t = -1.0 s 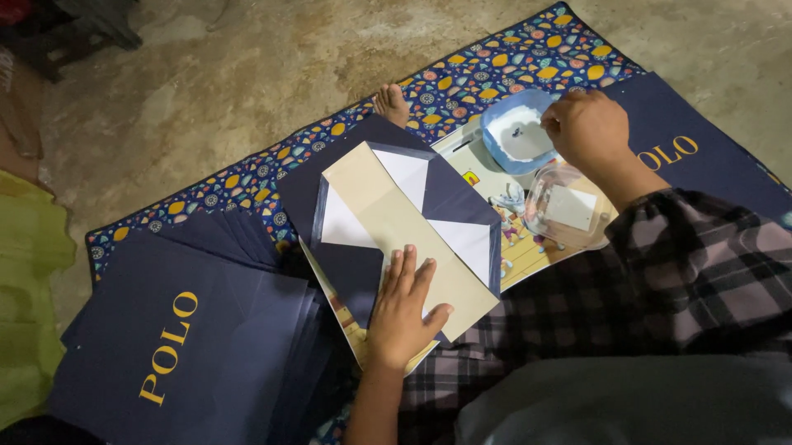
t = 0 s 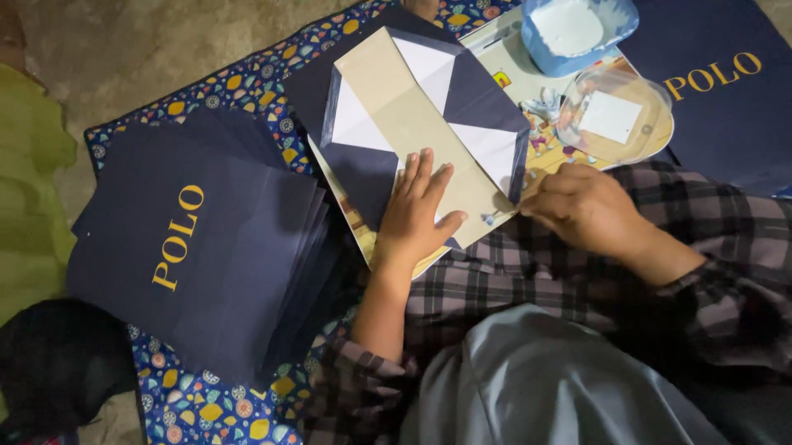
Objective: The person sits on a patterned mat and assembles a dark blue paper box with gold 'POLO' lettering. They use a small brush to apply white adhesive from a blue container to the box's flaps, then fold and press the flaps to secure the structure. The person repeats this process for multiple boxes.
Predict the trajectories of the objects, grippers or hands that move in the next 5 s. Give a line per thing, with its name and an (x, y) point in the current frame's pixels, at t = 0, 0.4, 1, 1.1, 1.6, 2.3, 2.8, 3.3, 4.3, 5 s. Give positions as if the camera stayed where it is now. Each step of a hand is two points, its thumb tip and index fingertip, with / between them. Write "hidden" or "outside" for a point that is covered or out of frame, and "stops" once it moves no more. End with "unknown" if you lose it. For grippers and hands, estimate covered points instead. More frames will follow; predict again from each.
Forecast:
small thin glue brush: (509, 213) (501, 221) (475, 236) (483, 234) (504, 220) (595, 24) (591, 17) (585, 41) (453, 227) (394, 218)
left hand: (463, 219)/(449, 166) (463, 217)/(449, 166) (463, 216)/(450, 165) (464, 215)/(450, 165) (462, 215)/(448, 166) (414, 213)/(437, 173) (415, 214)/(397, 171) (406, 207)/(388, 175) (410, 204)/(393, 153) (411, 207)/(393, 154)
right hand: (524, 211)/(527, 211) (519, 216)/(516, 215) (490, 236)/(498, 236) (499, 228)/(500, 230) (527, 214)/(529, 218) (631, 12)/(618, 25) (605, 13)/(608, 13) (613, 36)/(615, 39) (468, 222)/(479, 223) (406, 212)/(417, 213)

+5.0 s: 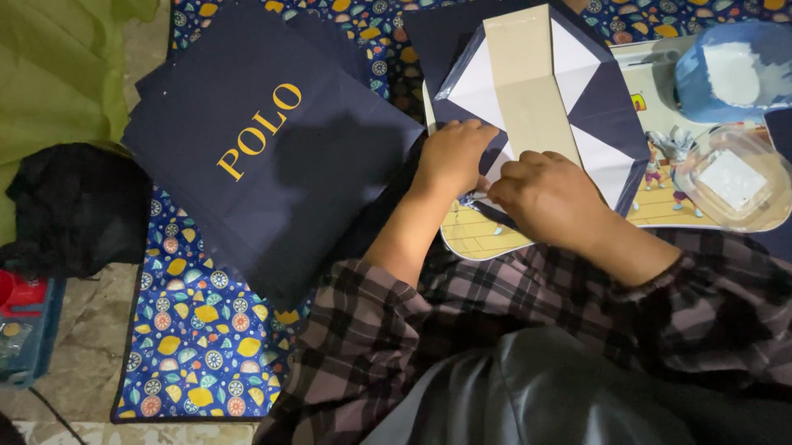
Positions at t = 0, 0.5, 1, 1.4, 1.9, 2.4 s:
dark blue paper bag with beige cardboard base strip: (527, 105) (525, 114) (523, 113) (523, 107) (528, 118) (534, 158)
small thin glue brush: (480, 197) (552, 234) (487, 199) (542, 233) (737, 205) (724, 185)
left hand: (488, 193)/(493, 136) (487, 191)/(494, 134) (487, 195)/(492, 136) (482, 192)/(490, 134) (474, 197)/(491, 143) (476, 222)/(494, 178)
right hand: (495, 195)/(506, 200) (560, 223)/(578, 226) (500, 197)/(516, 200) (560, 232)/(577, 236) (774, 207)/(761, 201) (733, 200)/(742, 185)

